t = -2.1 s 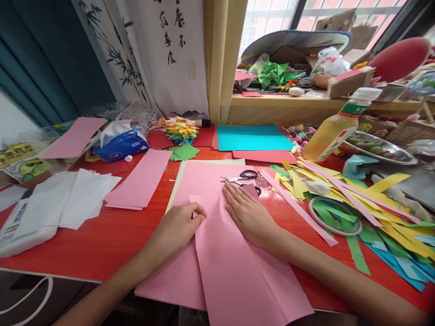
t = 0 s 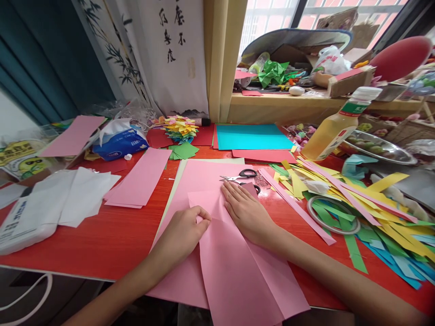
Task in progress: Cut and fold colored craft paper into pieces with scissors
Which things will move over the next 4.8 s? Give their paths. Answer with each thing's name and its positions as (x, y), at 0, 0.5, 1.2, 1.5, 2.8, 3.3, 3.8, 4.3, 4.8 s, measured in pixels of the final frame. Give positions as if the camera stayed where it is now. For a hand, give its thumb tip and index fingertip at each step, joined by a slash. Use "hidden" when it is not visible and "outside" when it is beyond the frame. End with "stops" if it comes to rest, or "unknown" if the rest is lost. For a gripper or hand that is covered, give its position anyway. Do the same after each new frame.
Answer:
creased pink paper sheet: (241, 261) (241, 259) (232, 221) (262, 244) (250, 262) (248, 262) (247, 258) (243, 253) (246, 256)
left hand: (209, 219)/(210, 225) (208, 216)/(208, 221) (247, 310)/(246, 250) (230, 264)/(258, 281) (241, 194)/(245, 200) (241, 194)/(246, 201) (233, 192)/(231, 200) (207, 194)/(203, 198) (203, 198)/(197, 202)
right hand: (225, 204)/(221, 187) (226, 201)/(221, 186) (259, 177)/(253, 185) (256, 190)/(258, 196) (246, 197)/(245, 202) (246, 197)/(244, 203) (246, 192)/(240, 195) (230, 206)/(223, 188) (229, 205)/(224, 188)

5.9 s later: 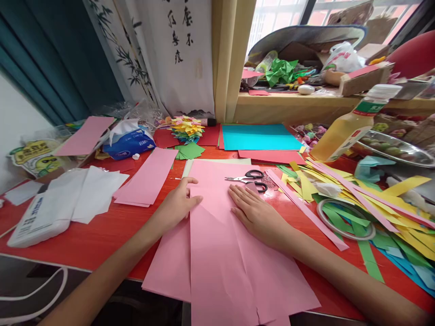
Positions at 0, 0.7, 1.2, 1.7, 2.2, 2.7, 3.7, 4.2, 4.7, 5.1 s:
creased pink paper sheet: (239, 255) (246, 255) (246, 256) (241, 256) (238, 255) (238, 251) (227, 227) (226, 224) (224, 223) (220, 214)
left hand: (202, 195)/(199, 183) (198, 206)/(206, 201) (200, 207)/(206, 207) (201, 212)/(204, 207) (200, 218)/(201, 222) (202, 220)/(201, 230) (202, 223)/(204, 217) (208, 229)/(214, 235) (210, 235)/(217, 240) (201, 226)/(204, 226)

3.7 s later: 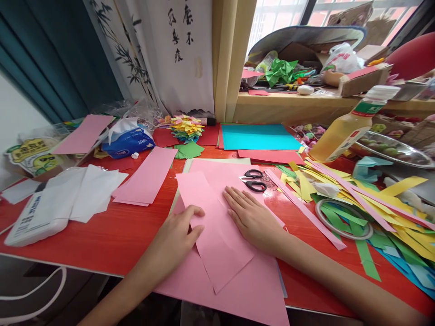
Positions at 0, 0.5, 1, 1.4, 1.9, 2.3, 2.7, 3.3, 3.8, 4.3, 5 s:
creased pink paper sheet: (226, 226) (226, 224) (223, 222) (220, 213) (220, 213) (220, 213) (220, 213) (216, 210) (216, 212) (214, 215) (211, 219)
left hand: (201, 222)/(204, 217) (207, 229)/(213, 234) (209, 234)/(216, 239) (200, 226)/(203, 225) (204, 233)/(209, 241) (206, 235)/(210, 242) (206, 238)/(210, 243) (195, 230)/(198, 221) (197, 240)/(203, 231) (198, 242)/(203, 239) (193, 247)/(198, 244)

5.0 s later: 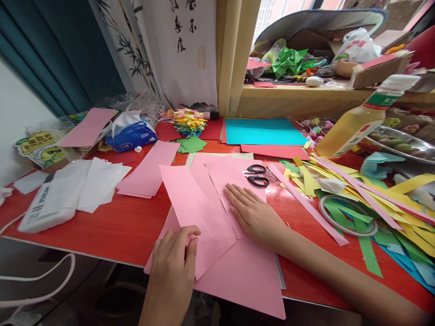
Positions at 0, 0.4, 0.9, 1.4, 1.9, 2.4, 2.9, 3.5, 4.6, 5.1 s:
creased pink paper sheet: (212, 212) (209, 205) (250, 208) (242, 199) (241, 199) (238, 200) (238, 200) (238, 200) (226, 210) (217, 213)
left hand: (194, 238)/(199, 236) (186, 234)/(191, 228) (257, 251)/(264, 243) (161, 182)/(155, 170) (156, 181)/(156, 185) unknown
right hand: (232, 209)/(225, 190) (237, 197)/(228, 187) (253, 186)/(249, 190) (246, 176)/(244, 178) (245, 183)/(245, 164) (252, 181)/(245, 170) (250, 184)/(244, 173) (249, 185)/(244, 174) (259, 180)/(249, 178) (239, 180)/(235, 179)

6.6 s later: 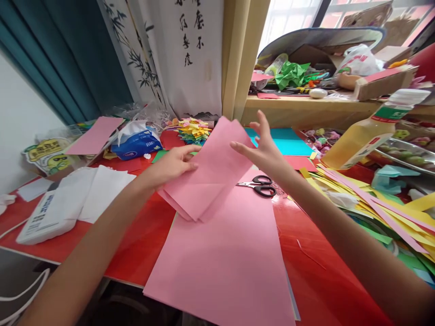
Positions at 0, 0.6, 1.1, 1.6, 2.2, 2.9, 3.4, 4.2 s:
creased pink paper sheet: (214, 172) (240, 190) (236, 193) (235, 191) (235, 196) (233, 190) stops
stack of pink paper rectangles: (207, 174) (239, 187) (235, 189) (235, 188) (235, 193) (232, 187) stops
left hand: (203, 166)/(210, 151) (199, 186)/(199, 165) (197, 190)/(193, 162) (203, 196)/(203, 177) (203, 196)/(207, 182) (201, 195)/(204, 185) (204, 193)/(206, 186) (204, 193)/(206, 190)
right hand: (233, 145)/(255, 110) (276, 187)/(272, 181) (277, 189)/(274, 169) (276, 191)/(270, 177) (272, 191)/(271, 178) (275, 189)/(268, 168) (278, 188)/(269, 168) (276, 190)/(281, 163)

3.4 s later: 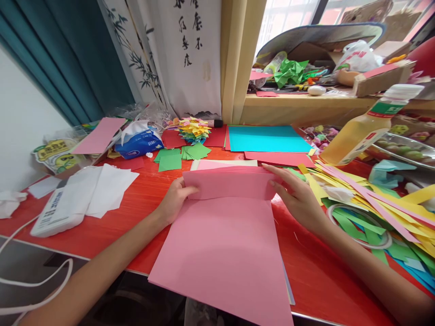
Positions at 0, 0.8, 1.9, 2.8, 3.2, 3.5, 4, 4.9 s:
creased pink paper sheet: (231, 185) (233, 186) (232, 182) (281, 143) (241, 172) (231, 186) stops
stack of pink paper rectangles: (231, 183) (233, 184) (232, 181) (281, 143) (241, 172) (231, 185) stops
left hand: (203, 188)/(205, 181) (203, 188)/(205, 185) (203, 183)/(204, 177) (192, 183)/(195, 176) (198, 176)/(196, 162) (198, 180)/(195, 170) (197, 184)/(198, 168) (201, 182)/(203, 173)
right hand: (274, 182)/(265, 163) (272, 184)/(276, 158) (265, 187)/(256, 188) (290, 175)/(295, 172) (272, 181)/(270, 189) (265, 191)/(263, 197) (270, 187)/(268, 162) (267, 186)/(258, 179)

